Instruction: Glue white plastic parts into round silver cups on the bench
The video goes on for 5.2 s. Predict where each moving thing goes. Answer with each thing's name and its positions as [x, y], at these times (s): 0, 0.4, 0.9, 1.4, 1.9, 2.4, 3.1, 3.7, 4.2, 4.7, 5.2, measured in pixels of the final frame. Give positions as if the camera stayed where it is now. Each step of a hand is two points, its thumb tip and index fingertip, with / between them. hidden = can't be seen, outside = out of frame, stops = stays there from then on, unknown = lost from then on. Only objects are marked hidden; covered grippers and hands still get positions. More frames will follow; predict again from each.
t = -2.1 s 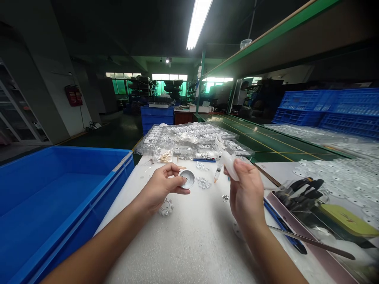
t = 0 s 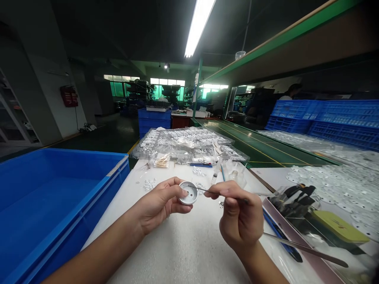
round silver cup: [188, 192] [188, 192] [187, 193] [197, 210] [204, 210] [201, 215] [200, 217] [201, 217] [200, 213] [200, 211] [198, 210]
thin metal rod: [223, 195] [222, 192] [259, 165] [246, 168] [242, 169] [235, 170] stops
left hand: [189, 193]/[187, 186] [189, 193]/[187, 186] [189, 194]/[185, 188] [199, 210]/[195, 201] [194, 222]/[208, 219] [193, 235]/[201, 234] [191, 236]/[200, 235] [204, 233]/[203, 232] [201, 228]/[204, 227] [198, 234]/[198, 230] [198, 228]/[198, 226]
right hand: [229, 198]/[225, 195] [230, 194]/[226, 191] [264, 163]/[262, 163] [249, 164]/[249, 166] [227, 175]/[227, 166] [209, 202]/[203, 190] [210, 226]/[201, 203] [208, 227]/[202, 205] [224, 226]/[208, 206] [207, 257]/[192, 212] [211, 239]/[192, 209]

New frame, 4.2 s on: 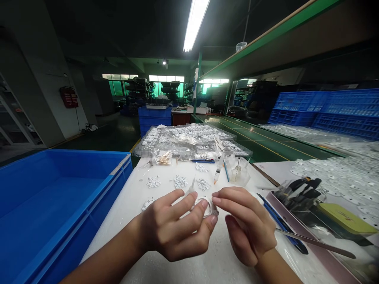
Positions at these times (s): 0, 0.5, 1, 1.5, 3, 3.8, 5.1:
round silver cup: [205, 209] [205, 207] [203, 206] [199, 197] [206, 183] [201, 185] [177, 172]
left hand: [206, 224]/[209, 222] [203, 229]/[203, 226] [203, 224]/[203, 222] [192, 201]/[206, 193] [170, 179]/[174, 178] [194, 184]/[195, 183] [178, 181]/[183, 173]
right hand: [229, 221]/[213, 202] [213, 251]/[196, 208] [216, 234]/[196, 205] [207, 197]/[203, 187] [212, 184]/[207, 176] [204, 187]/[200, 180] [197, 186]/[206, 168]

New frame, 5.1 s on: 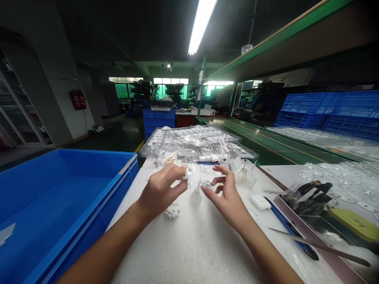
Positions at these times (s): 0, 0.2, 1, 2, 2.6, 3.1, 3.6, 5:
round silver cup: [185, 173] [185, 169] [183, 170] [201, 194] [200, 194] [199, 193] [177, 170] [184, 176]
white glue bottle: [196, 196] [196, 196] [234, 168] [241, 199] [240, 199] [242, 199] [205, 185] [197, 200]
thin metal rod: [244, 167] [244, 167] [244, 167] [244, 167] [244, 167] [244, 167] [244, 167] [263, 161]
left hand: [186, 181]/[191, 174] [187, 172]/[178, 167] [185, 171]/[175, 169] [201, 193]/[192, 191] [200, 193]/[192, 191] [199, 192]/[190, 190] [180, 170]/[172, 171] [186, 176]/[176, 177]
right hand: [204, 187]/[213, 169] [196, 202]/[200, 197] [238, 164]/[236, 169] [242, 193]/[256, 194] [241, 193]/[256, 196] [245, 192]/[259, 195] [204, 188]/[217, 185] [261, 158]/[263, 155]

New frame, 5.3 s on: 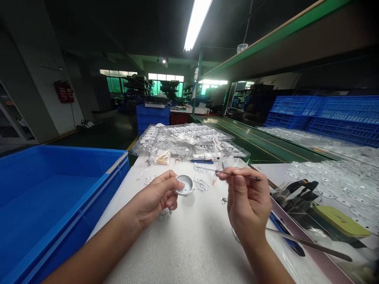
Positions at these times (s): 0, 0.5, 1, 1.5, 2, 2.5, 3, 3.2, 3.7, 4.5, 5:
round silver cup: [184, 185] [188, 190] [187, 189] [185, 188] [185, 188] [195, 196] [195, 190] [195, 190] [194, 191] [189, 193] [191, 193]
thin metal rod: [228, 174] [215, 185] [250, 175] [254, 164] [251, 165] [246, 166] stops
small white plastic part: hidden hidden hidden hidden hidden hidden hidden hidden [167, 179] [184, 190] [187, 189]
left hand: [185, 184]/[174, 184] [189, 190]/[181, 188] [187, 188]/[178, 187] [186, 187]/[176, 187] [187, 186]/[178, 184] [189, 199]/[197, 190] [160, 181]/[159, 180] [156, 185]/[157, 183] [168, 180]/[167, 180] [185, 191]/[186, 190] [189, 192]/[186, 192]
right hand: [237, 176]/[236, 173] [222, 186]/[220, 184] [256, 179]/[259, 175] [257, 163]/[256, 162] [236, 168]/[238, 162] [202, 197]/[196, 191] [203, 194]/[198, 187] [204, 195]/[198, 188] [202, 195]/[196, 188] [196, 195]/[191, 191] [198, 196]/[193, 191]

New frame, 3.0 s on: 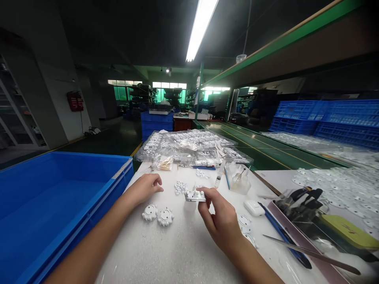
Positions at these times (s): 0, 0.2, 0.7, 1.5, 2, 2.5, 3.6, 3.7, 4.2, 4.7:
round silver cup: [195, 196] [195, 195] [194, 196] [189, 199] [192, 199] [194, 197] [179, 184] [180, 186] [186, 196] [189, 200]
white glue bottle: [190, 206] [190, 206] [190, 206] [190, 206] [190, 206] hidden [204, 191] [211, 184] [224, 204] [223, 204]
small white plastic part: hidden hidden [169, 185] [184, 196] [188, 195] hidden hidden hidden hidden hidden
left hand: [163, 186]/[161, 185] [159, 191]/[160, 189] [170, 186]/[169, 186] [185, 197]/[186, 195] [189, 197]/[187, 197] [189, 202]/[193, 197] [181, 182]/[174, 179] [182, 185]/[175, 183] [189, 195]/[180, 192] [191, 198]/[183, 195]
right hand: [203, 200]/[198, 193] [203, 200]/[197, 193] [202, 200]/[196, 194] [196, 201]/[192, 197] [199, 202]/[193, 196] [201, 201]/[196, 197] [197, 193]/[201, 194] [206, 187]/[206, 185] [223, 196]/[223, 194] [224, 197]/[225, 198]

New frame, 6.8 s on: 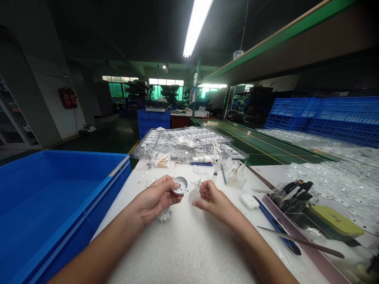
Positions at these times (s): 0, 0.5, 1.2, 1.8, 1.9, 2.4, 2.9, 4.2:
round silver cup: [179, 185] [182, 188] [185, 192] stops
thin metal rod: [237, 169] [241, 168] [206, 189] [210, 187] [210, 188] [216, 185] [206, 185] [206, 186]
left hand: [180, 186]/[175, 182] [183, 188]/[176, 184] [186, 192]/[178, 189] stops
right hand: [196, 198]/[203, 191] [236, 167]/[239, 167] [227, 192]/[221, 190] [222, 192]/[216, 189] [225, 192]/[220, 190] [233, 191]/[229, 189] [221, 189]/[216, 185] [218, 191]/[214, 187]

